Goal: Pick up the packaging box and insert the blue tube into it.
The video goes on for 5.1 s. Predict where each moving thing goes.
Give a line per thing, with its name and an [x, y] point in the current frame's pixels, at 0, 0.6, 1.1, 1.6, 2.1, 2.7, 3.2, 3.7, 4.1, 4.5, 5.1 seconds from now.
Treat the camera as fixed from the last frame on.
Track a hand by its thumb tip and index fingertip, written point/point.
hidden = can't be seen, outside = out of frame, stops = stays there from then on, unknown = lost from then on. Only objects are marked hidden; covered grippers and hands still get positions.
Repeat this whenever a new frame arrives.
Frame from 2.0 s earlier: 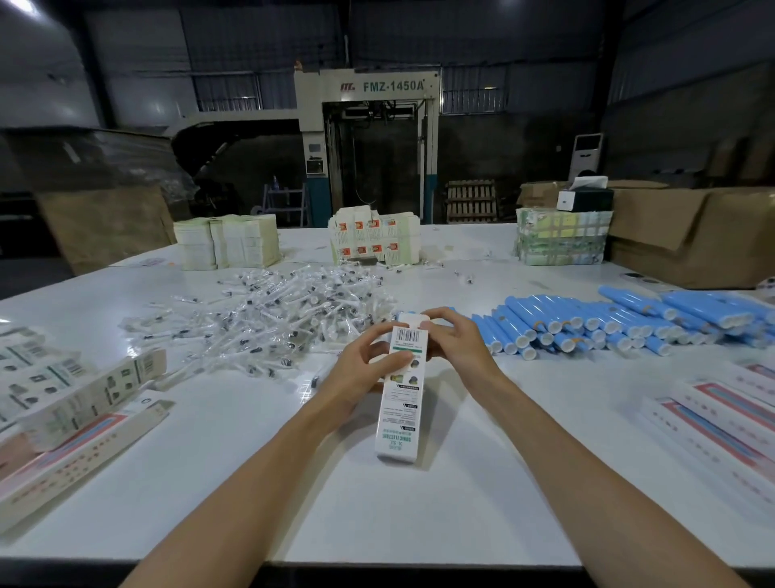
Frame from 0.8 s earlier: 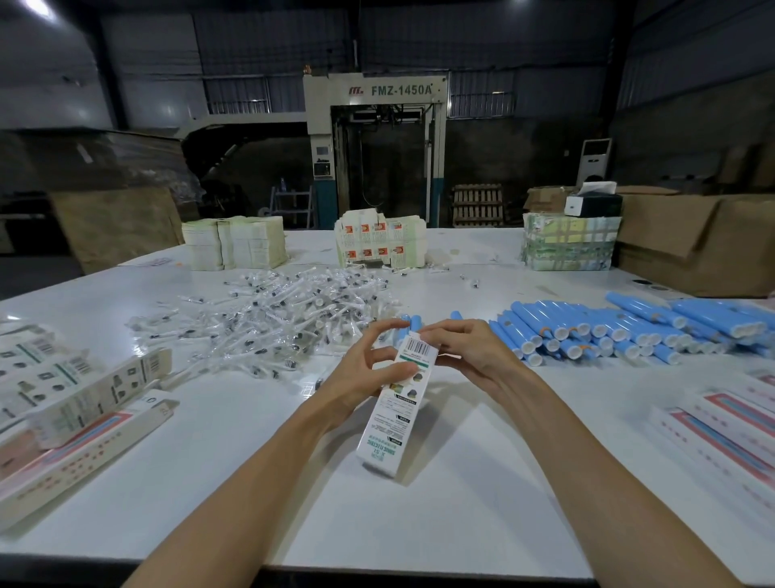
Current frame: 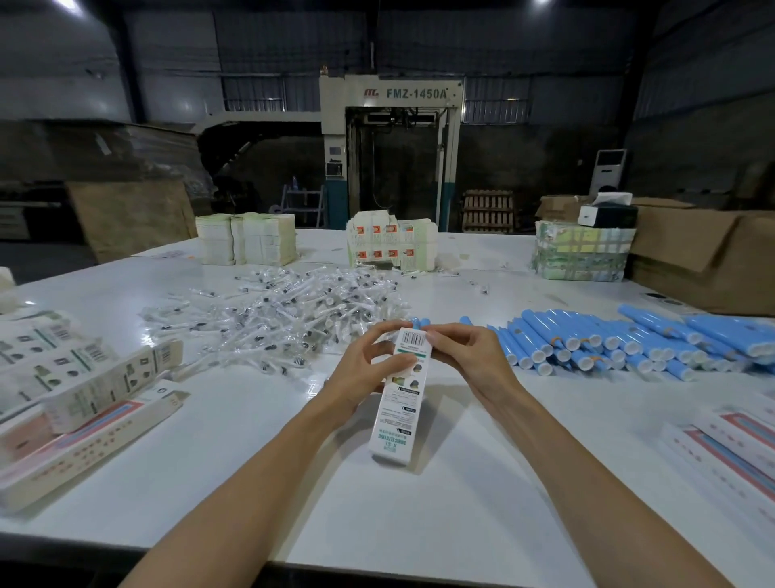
white printed packaging box: [401, 395] [418, 388] [407, 347] [586, 357] outside [728, 422] stops
white printed packaging box: [94, 444] [94, 444] [94, 444] [94, 444] [94, 444] [94, 444] [94, 444] [98, 450] [124, 442] [282, 371] [354, 372]
left hand: [412, 355]/[407, 323] [416, 349]/[405, 327] [404, 341]/[382, 321] [415, 357]/[415, 341] [409, 370]/[426, 359] [406, 374]/[424, 372] [338, 396]/[346, 392] [166, 405]/[130, 388] [186, 399]/[162, 394] [265, 298]/[291, 326] [349, 338]/[365, 346]
right hand: [428, 336]/[422, 331] [422, 334]/[422, 321] [390, 365]/[412, 323] [583, 378]/[592, 337] [774, 445]/outside [572, 348]/[576, 367] [363, 366]/[371, 386] [366, 386]/[379, 405] [367, 387]/[382, 406] [375, 377]/[391, 399] [424, 354]/[423, 343]

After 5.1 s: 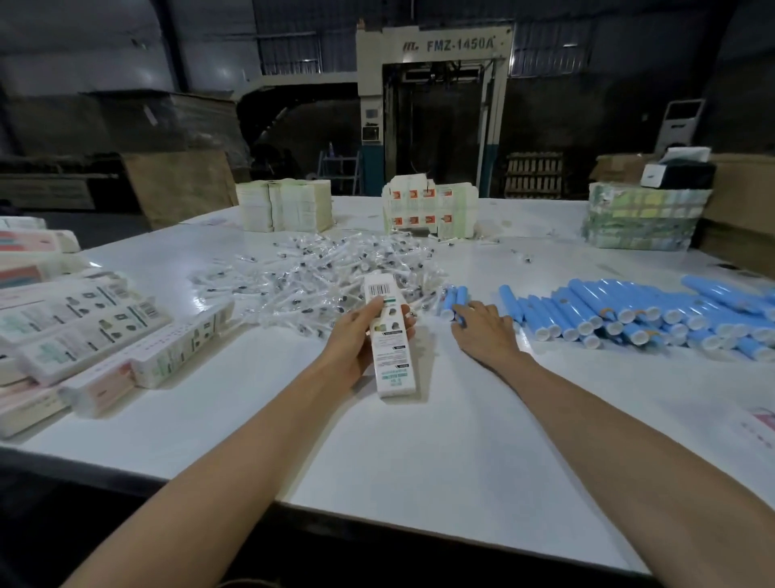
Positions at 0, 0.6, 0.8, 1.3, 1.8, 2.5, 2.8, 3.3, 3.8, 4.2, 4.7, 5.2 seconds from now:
white printed packaging box: [389, 336] [397, 351] [392, 348] [388, 347] [382, 339] [328, 321] [347, 323] [439, 331] [448, 339] [441, 337] [454, 338] [453, 355]
blue tube: [461, 302] [486, 297] [499, 248] [452, 238] [415, 264] hidden hidden hidden hidden hidden hidden hidden
plastic-wrapped brush head: hidden hidden hidden hidden hidden hidden [397, 326] [495, 216] [461, 254] hidden hidden hidden
left hand: [384, 303]/[399, 312] [404, 306]/[410, 311] [409, 307]/[416, 306] [412, 304]/[417, 301] [395, 295]/[408, 298] [316, 289]/[345, 300] [341, 298]/[362, 297] [440, 300]/[440, 292] [453, 310]/[452, 302] [445, 306]/[443, 297] [453, 304]/[435, 265] [453, 312]/[453, 283]
right hand: [460, 322]/[459, 311] [509, 299]/[509, 291] [525, 246]/[523, 248] [488, 212]/[477, 222] [409, 260]/[413, 254] [387, 338]/[363, 324] [410, 331]/[403, 331] [491, 217]/[511, 192] [460, 265]/[456, 243] [463, 268]/[461, 252] [462, 291]/[460, 266] [470, 294]/[460, 298]

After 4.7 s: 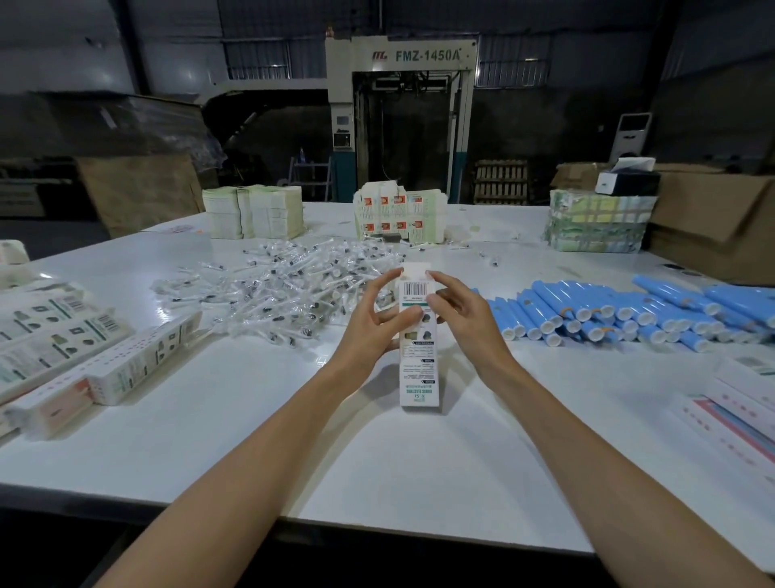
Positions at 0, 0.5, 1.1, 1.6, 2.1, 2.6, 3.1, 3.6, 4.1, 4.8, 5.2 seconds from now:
white printed packaging box: [419, 339] [419, 356] [418, 367] [417, 364] [415, 368] [410, 364] [427, 345] [582, 319] outside outside outside
left hand: [421, 308]/[403, 270] [421, 315]/[420, 287] [428, 325]/[429, 296] [430, 328]/[417, 288] [432, 329]/[427, 290] [422, 325]/[417, 299] [414, 313]/[395, 292] [420, 325]/[419, 304] [414, 349]/[433, 336] [409, 351]/[430, 350] [380, 354]/[387, 352]
right hand: [430, 295]/[427, 271] [437, 298]/[428, 301] [444, 293]/[436, 296] [439, 294]/[434, 297] [440, 303]/[437, 310] [429, 309]/[423, 300] [428, 302]/[399, 326] [551, 305]/[557, 294] outside [599, 312]/[599, 321] [399, 314]/[401, 336]

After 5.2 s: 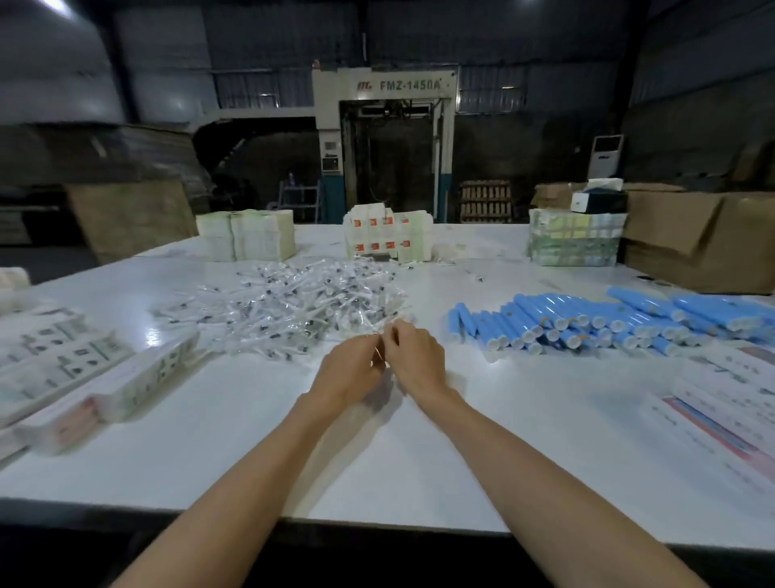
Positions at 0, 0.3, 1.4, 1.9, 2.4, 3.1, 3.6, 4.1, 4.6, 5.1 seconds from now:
white printed packaging box: [145, 373] [145, 373] [257, 319] [375, 313] [356, 320] [362, 347] [361, 352] [355, 347] [299, 311] [332, 319]
blue tube: [454, 324] [454, 324] [454, 324] [453, 326] [452, 329] [450, 256] [424, 263] [409, 283] hidden hidden
left hand: [373, 365]/[380, 364] [278, 347]/[270, 330] [241, 312]/[241, 313] [377, 324]/[366, 317] [371, 329]/[367, 321] [389, 344]/[386, 332] [394, 352]/[390, 340] [389, 339]/[388, 329] [318, 314]/[322, 311] [352, 322]/[348, 313]
right hand: [390, 327]/[393, 348] [383, 347]/[393, 369] [382, 345]/[391, 367] [444, 328]/[441, 321] [467, 349]/[456, 332] [442, 252]/[442, 255] [411, 267]/[434, 226] [398, 288]/[398, 294] [349, 343]/[347, 336] [393, 321]/[389, 323]

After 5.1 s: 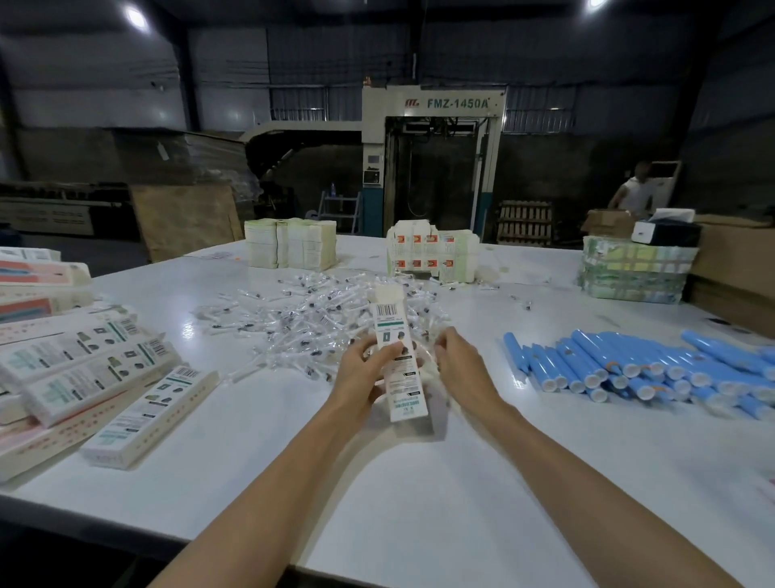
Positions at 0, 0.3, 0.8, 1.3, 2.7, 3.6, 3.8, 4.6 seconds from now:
white printed packaging box: [398, 356] [429, 376] [435, 386] [436, 388] [445, 407] [451, 415] [452, 419] [449, 430]
plastic-wrapped brush head: [436, 339] [502, 313] [462, 301] [468, 309] hidden hidden hidden hidden
left hand: [400, 349]/[395, 338] [441, 375]/[434, 355] [447, 382]/[442, 355] [448, 382]/[444, 357] [457, 389]/[440, 332] [464, 399]/[441, 342] [467, 404]/[440, 337] [467, 412]/[449, 340]
right hand: [442, 350]/[437, 352] [504, 318]/[504, 308] [459, 303]/[465, 285] [472, 289]/[463, 284] [462, 355]/[453, 346] [480, 337]/[464, 337] [479, 331]/[467, 346] [476, 354]/[464, 354]

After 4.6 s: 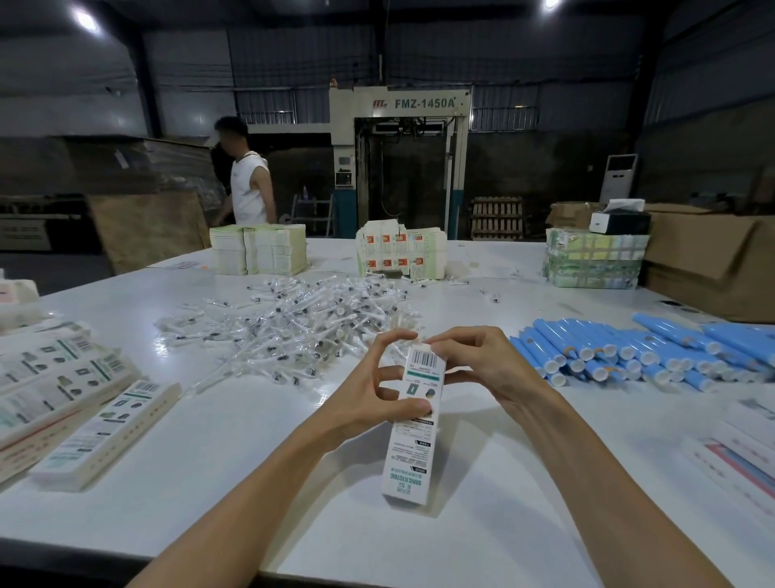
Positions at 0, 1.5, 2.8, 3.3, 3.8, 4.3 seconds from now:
white printed packaging box: [414, 423] [449, 391] outside outside hidden hidden
left hand: [427, 404]/[409, 336] [427, 387]/[403, 341] [408, 405]/[424, 396] [413, 399]/[411, 397] [282, 371]/[273, 352] [143, 412]/[118, 404]
right hand: [435, 347]/[424, 348] [449, 357]/[437, 378] [723, 333]/[737, 354] [426, 328]/[438, 356] [414, 360]/[420, 387] [415, 362]/[416, 388]

